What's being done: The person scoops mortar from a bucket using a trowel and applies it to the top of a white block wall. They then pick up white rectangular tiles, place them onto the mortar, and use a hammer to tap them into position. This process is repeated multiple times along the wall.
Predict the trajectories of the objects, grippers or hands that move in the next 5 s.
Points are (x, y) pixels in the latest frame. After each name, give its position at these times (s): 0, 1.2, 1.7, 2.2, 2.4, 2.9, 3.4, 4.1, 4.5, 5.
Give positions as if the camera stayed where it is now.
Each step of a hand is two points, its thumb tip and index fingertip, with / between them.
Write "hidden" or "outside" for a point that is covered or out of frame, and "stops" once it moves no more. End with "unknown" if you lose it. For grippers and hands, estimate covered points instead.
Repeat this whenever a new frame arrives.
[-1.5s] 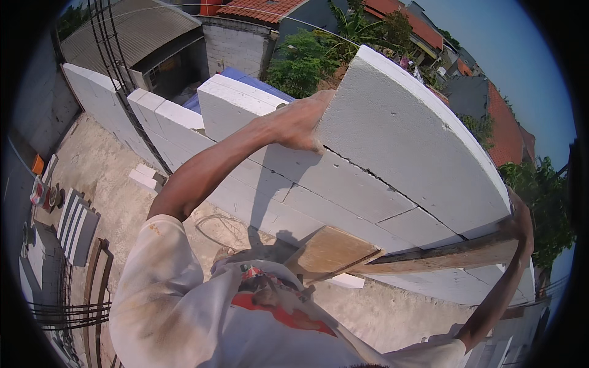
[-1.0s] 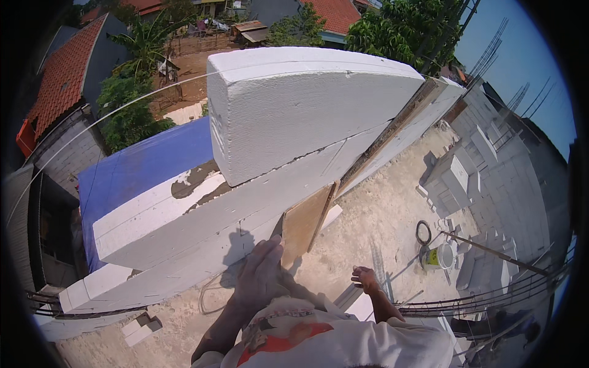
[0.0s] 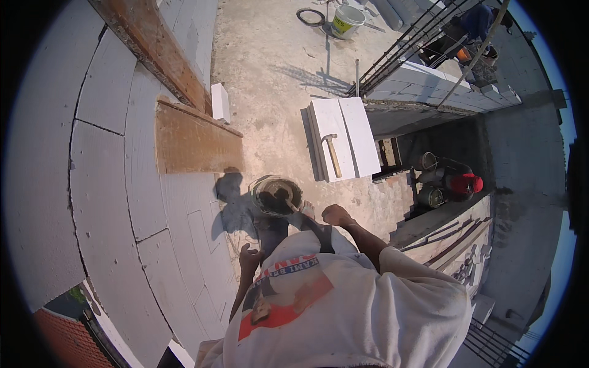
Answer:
large white wall block: (39, 175) (39, 175) (39, 175) (39, 175) (39, 175) (29, 154) (36, 165) (32, 175) (28, 174) (25, 180)
wooden-handled claw hammer: (332, 153) (332, 153) (327, 151) (315, 190) (276, 204) hidden hidden hidden hidden hidden
left hand: (263, 251)/(248, 245) (314, 282)/(293, 272) (319, 278)/(308, 280) (261, 266)/(255, 263) (155, 279)/(136, 283) unknown
right hand: (326, 220)/(326, 218) (338, 192)/(342, 186) (329, 165)/(336, 164) (321, 196)/(323, 198) (291, 203)/(293, 203) (97, 62)/outside unknown

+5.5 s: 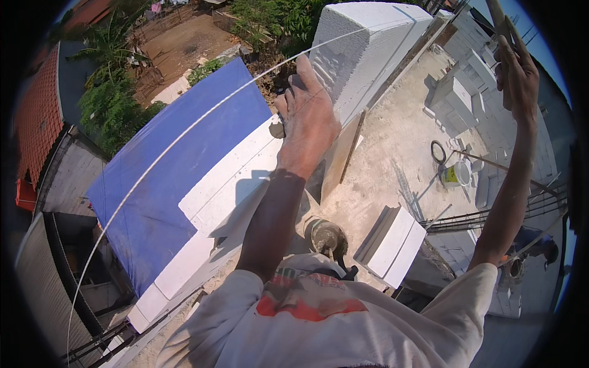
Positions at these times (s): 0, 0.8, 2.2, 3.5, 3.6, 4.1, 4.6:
wooden-handled claw hammer: (500, 23) (467, 130) (261, 283) (171, 278) stops
left hand: (330, 111)/(296, 60) (409, 169)/(384, 112) (297, 326)/(287, 328) (271, 338)/(261, 335) (267, 338)/(260, 336) (300, 277)/(296, 277) (321, 249)/(315, 252)
right hand: (503, 41)/(503, 29) (438, 134)/(435, 124) (270, 287)/(257, 278) (341, 299)/(342, 295) (351, 297)/(353, 298) (326, 255)/(332, 250) (342, 263)/(343, 262)

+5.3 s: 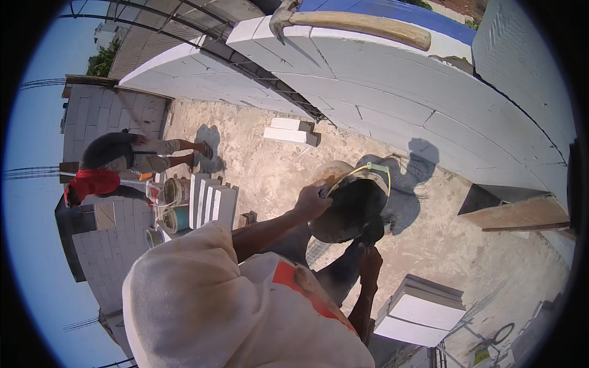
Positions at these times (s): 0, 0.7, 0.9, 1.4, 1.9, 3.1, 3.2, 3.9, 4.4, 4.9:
mortar bucket with yellow handle: (348, 202) (174, 158) (163, 147) (167, 108) (190, 98) (223, 110) (220, 108) (211, 105) stops
pointed mason's trowel: (372, 235) (207, 159) (190, 143) (182, 120) (184, 97) (232, 57) (231, 58) (209, 108) (197, 129) (200, 87)
left hand: (330, 199)/(321, 194) (177, 152)/(168, 153) (166, 141)/(159, 144) (169, 111)/(164, 114) (186, 105)/(182, 108) (216, 127)/(217, 122) (212, 123)/(213, 120) (207, 109)/(205, 107) (213, 105)/(205, 105) (205, 110)/(203, 106)
right hand: (363, 243)/(366, 247) (234, 177)/(238, 165) (216, 154)/(215, 146) (201, 130)/(206, 128) (203, 113)/(213, 110) (244, 84)/(244, 84) (242, 88)/(242, 86) (226, 125)/(230, 124) (213, 146)/(217, 144) (213, 113)/(214, 111)

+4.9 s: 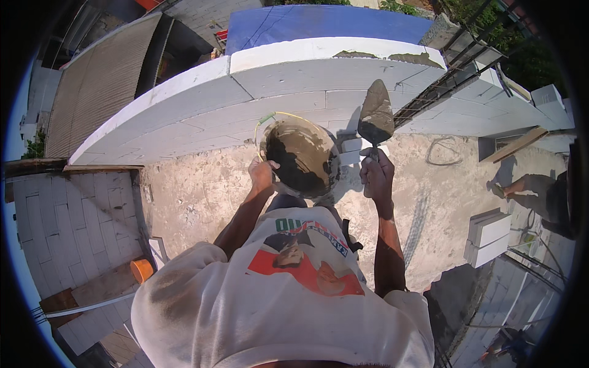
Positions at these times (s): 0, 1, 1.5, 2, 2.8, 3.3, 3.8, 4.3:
mortar bucket with yellow handle: (298, 156) (279, 149) (288, 161) (292, 156) (272, 163) (297, 159) (331, 160) (318, 156)
pointed mason's trowel: (375, 118) (308, 83) (311, 182) (301, 192) (414, 58) (344, 106) (339, 191) (352, 174)
left hand: (274, 165)/(270, 160) (253, 151)/(252, 151) (268, 159)/(264, 159) (274, 146)/(264, 152) (252, 170)/(246, 169) (276, 159)/(272, 155) (311, 152)/(305, 150) (296, 148)/(293, 147)
right hand: (369, 156)/(363, 153) (314, 116)/(318, 114) (314, 190)/(319, 190) (315, 211)/(315, 205) (433, 88)/(437, 86) (364, 147)/(369, 141) (336, 205)/(338, 199) (360, 199)/(362, 203)

